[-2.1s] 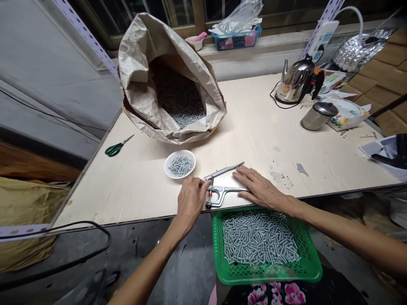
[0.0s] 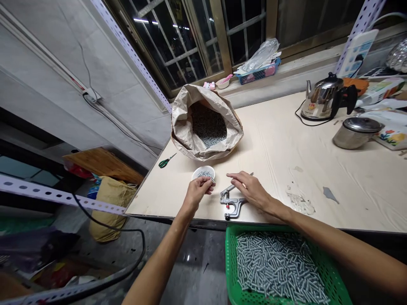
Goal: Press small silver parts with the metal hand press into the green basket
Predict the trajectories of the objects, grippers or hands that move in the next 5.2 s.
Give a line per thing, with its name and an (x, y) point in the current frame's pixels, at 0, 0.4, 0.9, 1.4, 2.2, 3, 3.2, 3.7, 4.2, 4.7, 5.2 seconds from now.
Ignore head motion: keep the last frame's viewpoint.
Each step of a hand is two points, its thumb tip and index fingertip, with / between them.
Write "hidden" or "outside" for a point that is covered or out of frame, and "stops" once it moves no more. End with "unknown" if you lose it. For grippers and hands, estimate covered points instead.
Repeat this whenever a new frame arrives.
metal hand press: (234, 200) (234, 200) (234, 200) (234, 200) (233, 200) (236, 201) (237, 200) (238, 200) (240, 199) (246, 197) (238, 201)
small silver part: (211, 180) (213, 180) (208, 183) (210, 194) (226, 205) (229, 210) (229, 210) (230, 210) hidden hidden hidden
left hand: (214, 180)/(213, 181) (217, 182)/(217, 183) (211, 184)/(210, 184) (211, 195)/(211, 197) (226, 208)/(225, 213) (236, 212)/(224, 214) (237, 212)/(225, 214) (236, 211)/(226, 214) (242, 205)/(237, 192) (251, 198)/(245, 196) (231, 193)/(227, 195)
right hand: (232, 182)/(225, 177) (215, 178)/(215, 182) (211, 180)/(210, 184) (217, 178)/(216, 180) (246, 198)/(248, 203) (245, 202)/(249, 203) (247, 203)/(250, 203) (251, 208)/(243, 183) (249, 204)/(240, 184) (247, 196)/(250, 195) (249, 206)/(246, 194)

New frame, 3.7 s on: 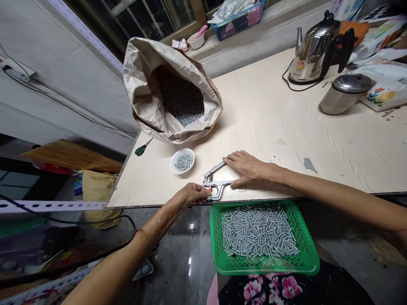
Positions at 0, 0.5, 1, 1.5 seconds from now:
metal hand press: (218, 183) (220, 181) (225, 178) (216, 186)
left hand: (216, 194)/(207, 197) (222, 187)/(217, 174) (231, 178)/(227, 176) (211, 176)/(207, 179)
right hand: (232, 188)/(223, 164) (230, 184)/(220, 166) (228, 177)/(231, 175) (230, 187)/(226, 175)

